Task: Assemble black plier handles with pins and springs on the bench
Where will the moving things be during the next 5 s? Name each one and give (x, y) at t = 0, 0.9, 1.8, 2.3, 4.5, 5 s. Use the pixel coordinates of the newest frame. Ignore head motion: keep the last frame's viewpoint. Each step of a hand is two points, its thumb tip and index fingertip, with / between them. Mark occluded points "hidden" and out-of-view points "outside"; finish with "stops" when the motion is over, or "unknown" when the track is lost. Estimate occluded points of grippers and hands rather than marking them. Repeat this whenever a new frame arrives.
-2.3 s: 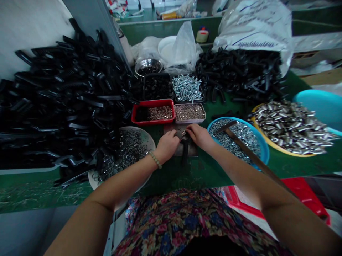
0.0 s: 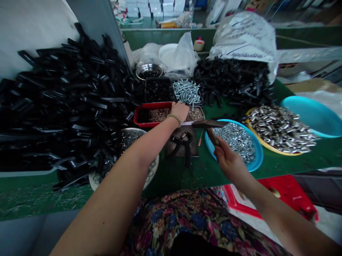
wooden-handled hammer: (212, 136) (212, 138) (197, 144) (230, 136) (239, 148) (239, 148)
black-handled pliers: (182, 144) (188, 142) (181, 143) (182, 143) hidden (43, 198)
left hand: (187, 111)/(185, 112) (186, 140)/(184, 140) (174, 156)/(174, 153) unknown
right hand: (214, 147)/(209, 135) (216, 148)/(211, 141) (207, 156)/(200, 142) (231, 148)/(232, 136) (182, 136)/(178, 135) (193, 103)/(195, 105)

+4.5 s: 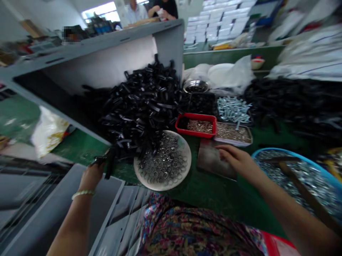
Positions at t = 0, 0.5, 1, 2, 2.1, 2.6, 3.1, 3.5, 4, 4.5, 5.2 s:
silver bolt: hidden hidden (256, 132) (227, 173) (222, 172) (219, 165) (221, 167) (219, 170) (226, 170) (271, 181) (304, 193)
small black knob: hidden hidden hidden (224, 176) (218, 174) (221, 173) (224, 175) (222, 179) (227, 179) (276, 193) (305, 205)
right hand: (223, 151)/(218, 149) (240, 121)/(242, 124) (255, 133)/(254, 132) (229, 166)/(228, 176) (223, 169)/(223, 175) (222, 174)/(221, 169) (225, 176)/(223, 172) (224, 183)/(219, 177) (230, 184)/(224, 177) (279, 201)/(273, 183) (306, 210)/(309, 202)

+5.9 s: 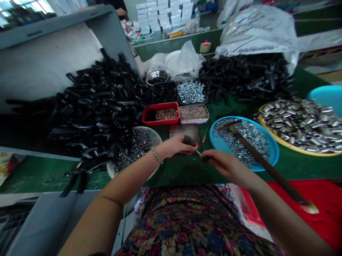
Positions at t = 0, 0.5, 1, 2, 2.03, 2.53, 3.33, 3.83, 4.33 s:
silver bolt: (198, 151) (191, 152) (195, 153) (200, 153) (201, 151) (194, 152) (194, 143) (195, 144) (179, 142)
small black knob: (204, 158) (201, 158) (199, 158) (202, 155) (202, 155) (198, 157) (203, 149) (201, 150) (185, 147)
left hand: (200, 150)/(199, 146) (189, 149)/(189, 149) (189, 150)/(188, 155) (188, 132)/(194, 127) (189, 133)/(195, 128) (193, 146)/(191, 149) (183, 140)/(191, 143) (171, 145)/(180, 144) unknown
right hand: (207, 161)/(201, 157) (200, 164)/(194, 158) (203, 163)/(197, 157) (205, 153)/(205, 153) (205, 153)/(205, 153) (202, 160)/(195, 156) (203, 151)/(201, 146) (202, 151)/(201, 147) (186, 148)/(187, 143)

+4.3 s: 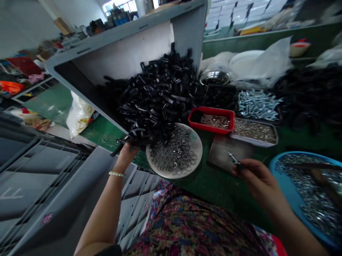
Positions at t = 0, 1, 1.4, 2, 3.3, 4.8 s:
black plier handle with fork: hidden (236, 150) (240, 164) (237, 166) (249, 176) (231, 155)
silver bolt: (233, 159) (250, 175) (249, 179) (254, 172) hidden hidden
small black knob: (239, 168) (258, 187) (255, 189) (258, 181) (269, 192) hidden
right hand: (243, 170)/(243, 164) (263, 193)/(251, 184) (266, 199)/(249, 185) (261, 186)/(255, 177) (272, 194)/(263, 183) (209, 124)/(203, 123)

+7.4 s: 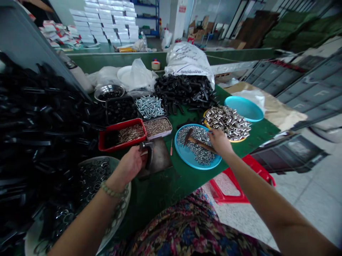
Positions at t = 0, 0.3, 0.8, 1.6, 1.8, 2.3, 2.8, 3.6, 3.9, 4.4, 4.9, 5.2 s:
black plier handle with fork: (148, 153) (146, 151) (150, 155) (144, 158) (145, 158) (151, 157) (141, 162) (149, 177) (148, 182) (151, 180) (147, 165) (147, 165)
curved black plier handle: hidden hidden hidden hidden hidden hidden hidden (179, 181) (184, 183) (167, 176) (147, 154) (147, 154)
shiny metal sleeve: hidden hidden (185, 136) (154, 154) (152, 154) (150, 145) (138, 148) (152, 156) (154, 161) (149, 162) (159, 157) (159, 157)
left hand: (144, 147)/(152, 145) (150, 143)/(147, 139) (157, 153)/(148, 144) (154, 159)/(142, 143) (154, 158)/(146, 143) (155, 149)/(155, 148) (141, 151)/(139, 153) (154, 163)/(153, 166) (155, 168)/(148, 172) (150, 167)/(149, 166) (135, 145)/(136, 144) (130, 132)/(131, 131)
right hand: (209, 134)/(208, 132) (214, 128)/(220, 127) (188, 133)/(184, 128) (153, 153)/(154, 152) (151, 153)/(152, 151) (155, 132)/(153, 129) (178, 104)/(179, 103) (157, 150)/(163, 161) (153, 159)/(161, 168) (153, 147)/(152, 160) (136, 130)/(136, 131) (153, 142)/(152, 142)

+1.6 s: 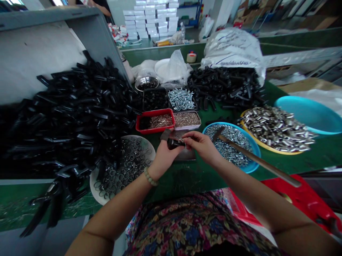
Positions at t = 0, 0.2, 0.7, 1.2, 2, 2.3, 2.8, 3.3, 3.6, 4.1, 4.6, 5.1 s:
wooden-handled hammer: (236, 147) (236, 147) (236, 147) (236, 147) (236, 147) (236, 147) (236, 147) (236, 147) (236, 147) (236, 147) (230, 146) (231, 143)
black plier handle with fork: (173, 144) (173, 143) (179, 144) (170, 145) (176, 160) (174, 165) (177, 164) (173, 152) (173, 152) (173, 152) (173, 152) (176, 150)
curved black plier handle: hidden hidden hidden hidden (207, 171) (211, 175) (193, 164) (175, 141) stops
shiny metal sleeve: (182, 142) (180, 142) (179, 133) (169, 133) (181, 143) (181, 148) (177, 148) (184, 147) stops
left hand: (184, 145)/(174, 130) (184, 145)/(178, 130) (186, 136)/(185, 136) (174, 135)/(171, 137) (184, 148)/(182, 151) (183, 153)/(176, 156) (179, 151)/(177, 150) (166, 131)/(166, 131) (161, 119)/(162, 118) (163, 119)/(162, 119) (159, 116)/(158, 117) (173, 143)/(176, 141)
right hand: (184, 139)/(184, 139) (182, 139)/(182, 138) (187, 121)/(185, 118) (213, 98)/(215, 98) (190, 136)/(193, 149) (184, 144)/(190, 154) (185, 134)/(182, 145) (167, 118)/(167, 119) (182, 131)/(181, 132) (188, 143)/(186, 145) (213, 141)/(211, 136) (225, 141)/(226, 139)

